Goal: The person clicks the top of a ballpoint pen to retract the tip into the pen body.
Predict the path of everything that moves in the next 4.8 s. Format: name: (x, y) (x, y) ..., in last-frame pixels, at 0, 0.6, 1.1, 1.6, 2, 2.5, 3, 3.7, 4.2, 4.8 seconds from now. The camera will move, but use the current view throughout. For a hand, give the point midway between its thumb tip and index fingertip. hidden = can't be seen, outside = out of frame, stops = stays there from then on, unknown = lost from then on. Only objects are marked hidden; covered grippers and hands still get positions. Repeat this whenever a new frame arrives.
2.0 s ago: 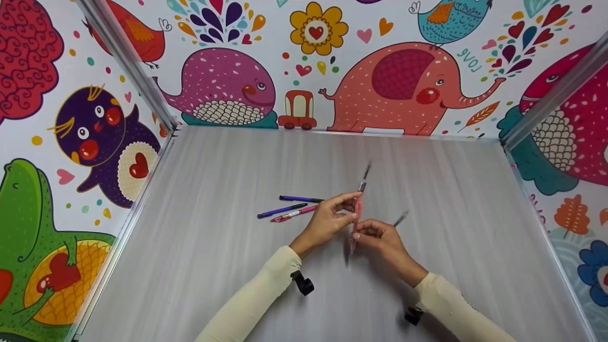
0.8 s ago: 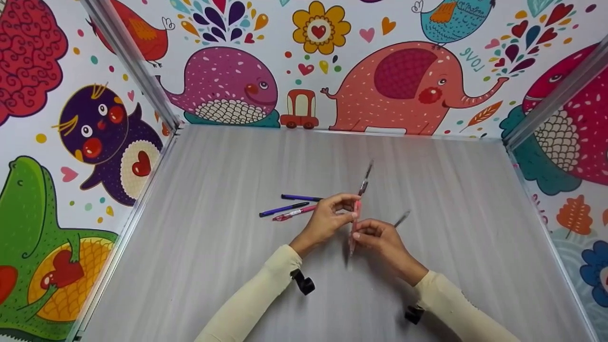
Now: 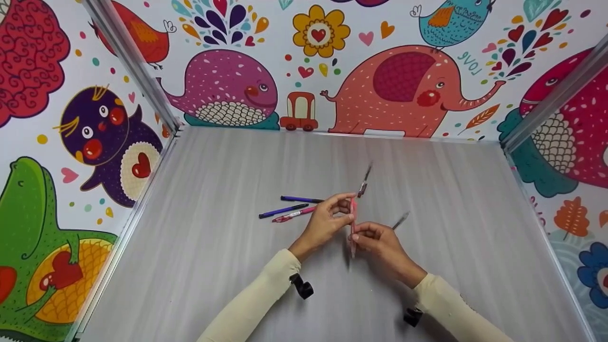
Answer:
left hand: (355, 210) (350, 213) (345, 218) (337, 220) (329, 226) (322, 228) (324, 237) (340, 224) (351, 211) (360, 201)
right hand: (351, 239) (349, 243) (353, 247) (355, 244) (353, 244) (351, 240) (352, 237) (362, 222) (368, 208) (372, 192)

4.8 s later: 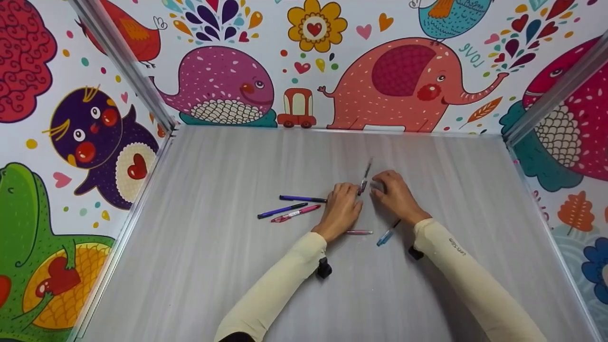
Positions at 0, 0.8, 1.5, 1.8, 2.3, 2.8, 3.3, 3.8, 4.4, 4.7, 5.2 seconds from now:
maroon and clear click pen: (366, 177) (367, 174) (366, 178) (367, 182) (368, 188) (367, 196) (368, 205) (365, 209) (365, 212) stops
right hand: (372, 190) (370, 176) (368, 180) (372, 185) (373, 195) (375, 206) (371, 219) (364, 223) (362, 228) stops

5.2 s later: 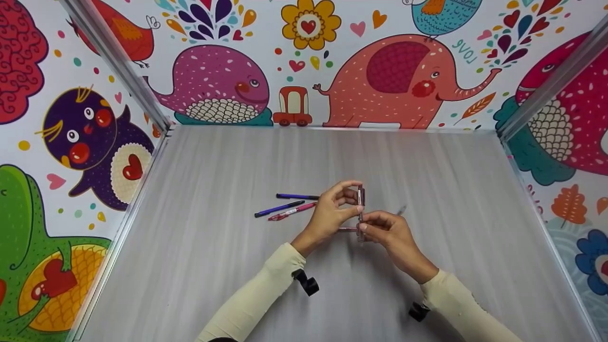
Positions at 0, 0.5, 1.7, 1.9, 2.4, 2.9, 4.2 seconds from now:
maroon and clear click pen: (361, 213) (360, 213) (395, 202) (404, 198) (407, 201) (407, 202) (389, 194)
left hand: (363, 200) (361, 199) (354, 215) (352, 215) (347, 215) (342, 214) (335, 185)
right hand: (360, 228) (359, 229) (399, 216) (407, 213) (415, 211) (416, 212) (378, 195)

